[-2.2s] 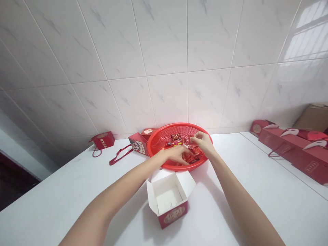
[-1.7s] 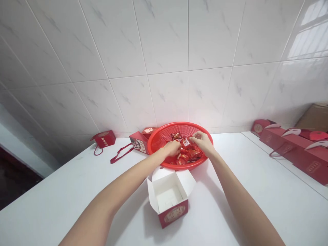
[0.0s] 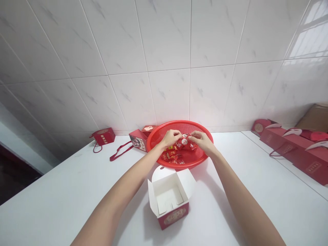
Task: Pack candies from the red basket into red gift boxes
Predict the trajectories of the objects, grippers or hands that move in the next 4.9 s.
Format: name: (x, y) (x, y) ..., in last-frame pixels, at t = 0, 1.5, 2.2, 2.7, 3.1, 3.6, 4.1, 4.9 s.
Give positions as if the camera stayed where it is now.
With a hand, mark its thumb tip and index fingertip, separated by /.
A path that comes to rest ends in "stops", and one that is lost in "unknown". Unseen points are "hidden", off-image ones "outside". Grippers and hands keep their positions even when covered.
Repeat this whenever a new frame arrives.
left hand: (181, 136)/(180, 141) (179, 153)/(180, 150) (187, 144)/(186, 141) (188, 142)/(187, 139) (187, 138)/(186, 136) (188, 137)/(186, 136) (188, 137)/(186, 137) (190, 139)/(189, 139)

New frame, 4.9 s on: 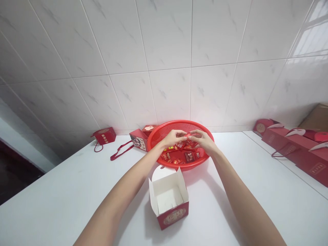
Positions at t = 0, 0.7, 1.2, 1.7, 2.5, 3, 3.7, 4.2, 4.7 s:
handful of red wrapped candies: (187, 141) (186, 140) (182, 139) (186, 138) (195, 136) (195, 136) (196, 136) (196, 135) (190, 136)
left hand: (190, 139)/(190, 139) (188, 134)/(188, 135) (172, 147)/(173, 144) (173, 144)/(176, 143) (185, 138)/(185, 136) unknown
right hand: (187, 136)/(189, 134) (188, 137)/(190, 132) (182, 134)/(181, 129) (187, 135)/(187, 130) (192, 129)/(195, 129) (192, 129)/(195, 129) (193, 129)/(197, 129) (193, 130)/(195, 129) (189, 132)/(193, 132)

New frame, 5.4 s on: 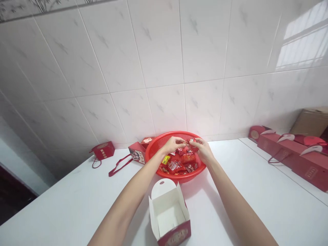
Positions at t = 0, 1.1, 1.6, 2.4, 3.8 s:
handful of red wrapped candies: (188, 146) (169, 182) (175, 224) stops
left hand: (189, 146)/(186, 146) (158, 192)/(162, 191) (155, 211)/(165, 202) (171, 155)/(173, 154) (168, 168)/(172, 162)
right hand: (189, 141)/(192, 140) (166, 198)/(158, 193) (174, 197)/(165, 188) (186, 156)/(185, 157) (185, 154)/(184, 157)

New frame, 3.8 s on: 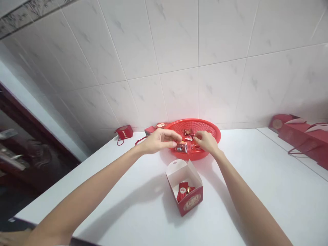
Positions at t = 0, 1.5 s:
left hand: (179, 145)/(182, 141) (181, 188)/(185, 174)
right hand: (195, 138)/(193, 140) (186, 185)/(187, 171)

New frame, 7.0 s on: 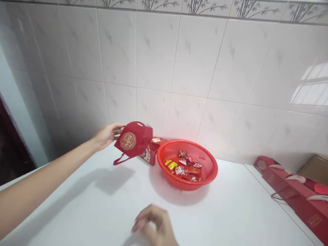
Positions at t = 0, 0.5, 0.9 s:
red gift box with cord handles: (134, 140) (159, 212) (160, 225)
left hand: (123, 126)/(122, 131) (156, 186)/(147, 197) (163, 208)/(164, 190)
right hand: (145, 216)/(141, 218) (183, 204)/(185, 214) (177, 211)/(183, 222)

